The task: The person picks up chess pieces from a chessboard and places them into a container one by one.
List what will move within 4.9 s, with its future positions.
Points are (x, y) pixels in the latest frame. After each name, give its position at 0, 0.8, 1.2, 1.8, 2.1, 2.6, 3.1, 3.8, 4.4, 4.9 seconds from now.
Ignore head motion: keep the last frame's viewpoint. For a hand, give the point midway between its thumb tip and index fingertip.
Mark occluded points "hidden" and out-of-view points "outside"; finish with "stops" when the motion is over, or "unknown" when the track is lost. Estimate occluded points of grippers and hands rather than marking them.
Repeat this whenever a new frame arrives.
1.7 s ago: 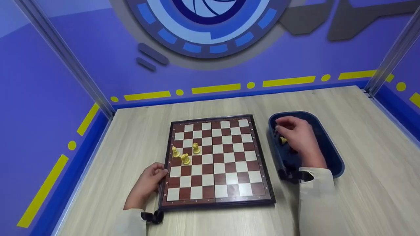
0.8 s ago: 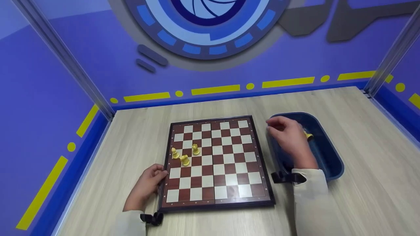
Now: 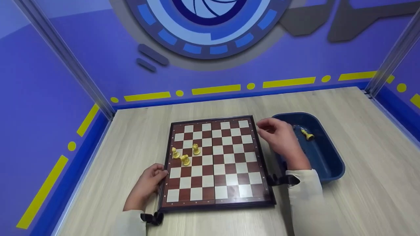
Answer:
right hand: (260, 129) (247, 135) (240, 139) (232, 144) (228, 145) (218, 144) (205, 146) (196, 149) (197, 149) (202, 146)

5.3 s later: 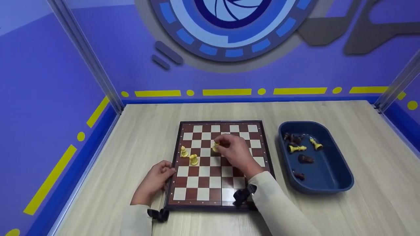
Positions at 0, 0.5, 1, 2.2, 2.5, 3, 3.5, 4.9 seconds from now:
cream chess rook: (216, 147) (225, 147) (236, 146) (266, 146) (276, 145) (287, 146) (293, 147) hidden
right hand: (216, 147) (225, 145) (237, 145) (270, 143) (279, 144) (290, 143) (295, 146) (282, 146)

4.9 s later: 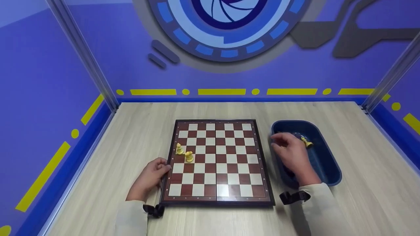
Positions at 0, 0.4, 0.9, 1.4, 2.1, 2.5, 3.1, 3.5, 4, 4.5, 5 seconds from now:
right hand: (274, 143) (266, 143) (257, 144) (246, 146) (233, 148) (226, 149) (216, 152) (211, 154) (204, 156) (196, 158) (192, 157)

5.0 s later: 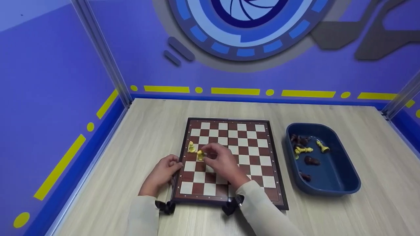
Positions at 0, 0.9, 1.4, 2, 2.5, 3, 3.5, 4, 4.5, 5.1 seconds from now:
cream chess knight: (201, 155) (201, 156) (202, 153) (210, 153) (216, 153) (222, 151) (230, 149) (240, 149) (248, 149) (259, 146)
right hand: (204, 156) (202, 155) (203, 152) (211, 152) (217, 151) (223, 150) (231, 148) (241, 147) (250, 149) (262, 144)

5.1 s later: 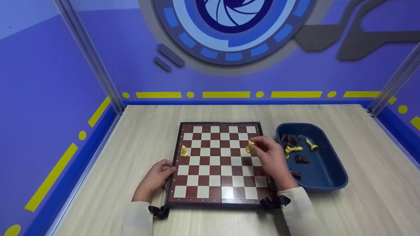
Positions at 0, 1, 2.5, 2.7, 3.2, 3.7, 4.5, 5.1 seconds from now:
cream chess knight: (250, 147) (271, 141) (292, 140) (293, 146) (297, 163) stops
right hand: (252, 145) (274, 138) (295, 137) (297, 138) (299, 137) (292, 137) (269, 138) (252, 139)

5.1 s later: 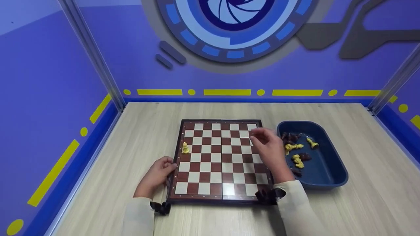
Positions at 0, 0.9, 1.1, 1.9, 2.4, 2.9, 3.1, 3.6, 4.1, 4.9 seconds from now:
right hand: (253, 136) (232, 140) (229, 140) (216, 143) (207, 144) (198, 145) (196, 145) (189, 147) (186, 147) (188, 145)

